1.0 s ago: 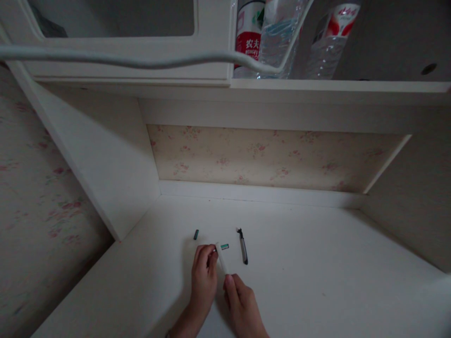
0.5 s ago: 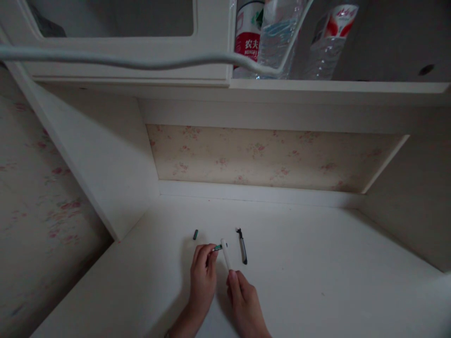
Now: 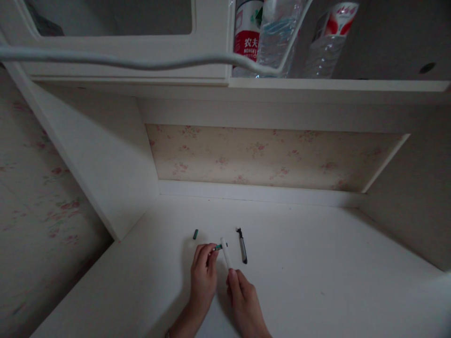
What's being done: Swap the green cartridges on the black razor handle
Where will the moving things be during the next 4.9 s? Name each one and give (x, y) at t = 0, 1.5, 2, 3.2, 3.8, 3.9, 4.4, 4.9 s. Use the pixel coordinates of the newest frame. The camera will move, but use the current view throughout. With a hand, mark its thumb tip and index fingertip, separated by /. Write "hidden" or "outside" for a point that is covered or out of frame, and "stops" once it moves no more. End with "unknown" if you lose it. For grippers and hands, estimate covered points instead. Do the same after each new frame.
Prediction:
white toothbrush: (228, 266) (224, 270) (225, 272) (223, 271) (232, 266) (227, 269) (223, 274) (227, 270)

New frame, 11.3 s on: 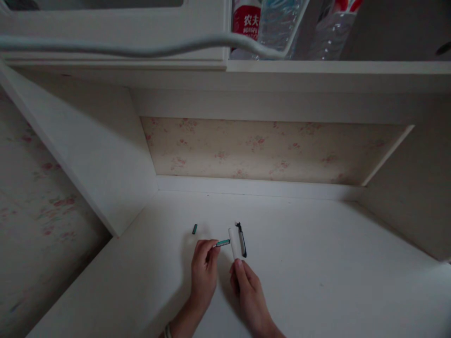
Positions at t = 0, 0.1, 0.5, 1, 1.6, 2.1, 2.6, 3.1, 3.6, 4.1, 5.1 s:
white toothbrush: (235, 256) (229, 261) (235, 256) (301, 248) (321, 252) (326, 258) stops
green razor cartridge: (223, 243) (223, 244) (222, 241) (225, 244) (228, 246) (234, 252) (235, 254) (287, 241) (333, 247) (333, 244) (333, 248)
left hand: (217, 247)/(219, 245) (216, 247)/(219, 245) (216, 246)/(217, 244) (218, 248)/(220, 243) (222, 249)/(222, 245) (226, 254)/(229, 250) (229, 255)/(233, 252) (237, 262)/(234, 247) (238, 261)/(234, 249) (237, 262)/(234, 249) (212, 241)/(212, 238)
right hand: (236, 262)/(232, 279) (231, 265)/(230, 285) (236, 259)/(233, 279) (304, 255)/(297, 249) (324, 255)/(321, 253) (270, 266)/(266, 257) (242, 259)/(238, 251) (290, 246)/(285, 245) (336, 250)/(331, 248) (335, 247)/(332, 246) (340, 251)/(338, 252)

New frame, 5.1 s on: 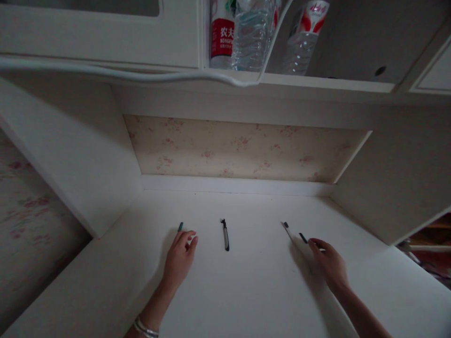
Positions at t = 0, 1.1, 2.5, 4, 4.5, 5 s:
green razor cartridge: (180, 227) (179, 228) (201, 239) (208, 246) (209, 248) (212, 253)
black razor handle: (225, 235) (225, 235) (226, 235) (218, 272) (221, 273) (217, 275)
left hand: (196, 237)/(196, 235) (181, 232)/(182, 222) (197, 240)/(200, 233) (200, 248)/(204, 242) (202, 252)/(206, 243) (205, 258)/(208, 246)
right hand: (310, 241)/(309, 242) (250, 260)/(247, 265) (222, 239)/(228, 232) (221, 256)/(211, 271) (220, 258)/(217, 275) (216, 262)/(212, 277)

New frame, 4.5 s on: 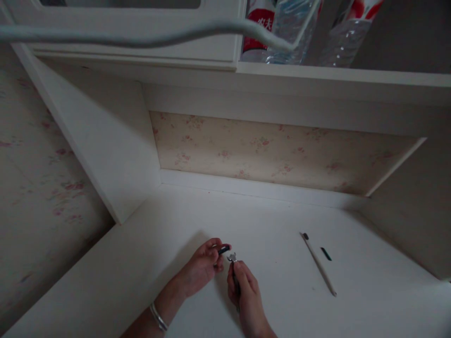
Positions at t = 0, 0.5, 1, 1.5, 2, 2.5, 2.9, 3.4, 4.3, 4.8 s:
green razor cartridge: (223, 249) (226, 254) (226, 256) (224, 258) (222, 264) (223, 256) (223, 253) (223, 256) (229, 253) (225, 247)
black razor handle: (235, 277) (232, 278) (233, 279) (236, 282) (236, 290) (234, 282) (233, 281) (234, 280) (234, 281) (233, 270)
left hand: (217, 252)/(220, 244) (220, 259)/(223, 247) (220, 263)/(224, 248) (218, 266)/(227, 252) (218, 272)/(227, 260) (219, 262)/(228, 252) (219, 258)/(228, 249) (220, 262)/(227, 252) (225, 255)/(227, 255) (220, 249)/(222, 248)
right hand: (235, 262)/(230, 278) (232, 265)/(226, 280) (231, 267)/(223, 279) (231, 265)/(230, 285) (229, 267)/(223, 284) (231, 260)/(223, 280) (228, 263)/(222, 278) (230, 264)/(224, 284) (234, 258)/(222, 263) (226, 265)/(226, 259)

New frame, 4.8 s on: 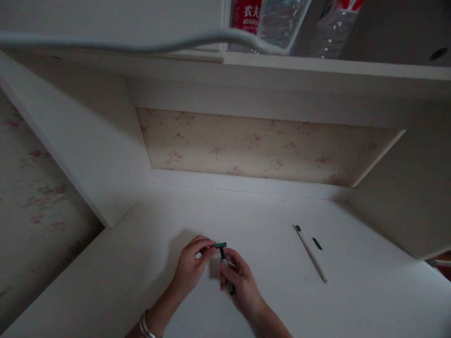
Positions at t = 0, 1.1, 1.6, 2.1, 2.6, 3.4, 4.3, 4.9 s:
green razor cartridge: (220, 245) (288, 227) stops
black razor handle: (227, 269) (301, 246) (296, 245) stops
left hand: (215, 248)/(218, 246) (219, 251)/(221, 248) (218, 251)/(222, 251) (213, 272)/(220, 271) (219, 274)/(221, 277) stops
right hand: (222, 263)/(222, 256) (297, 240)/(295, 243) (283, 240)/(282, 237) (211, 270)/(210, 280) (208, 281)/(213, 290) stops

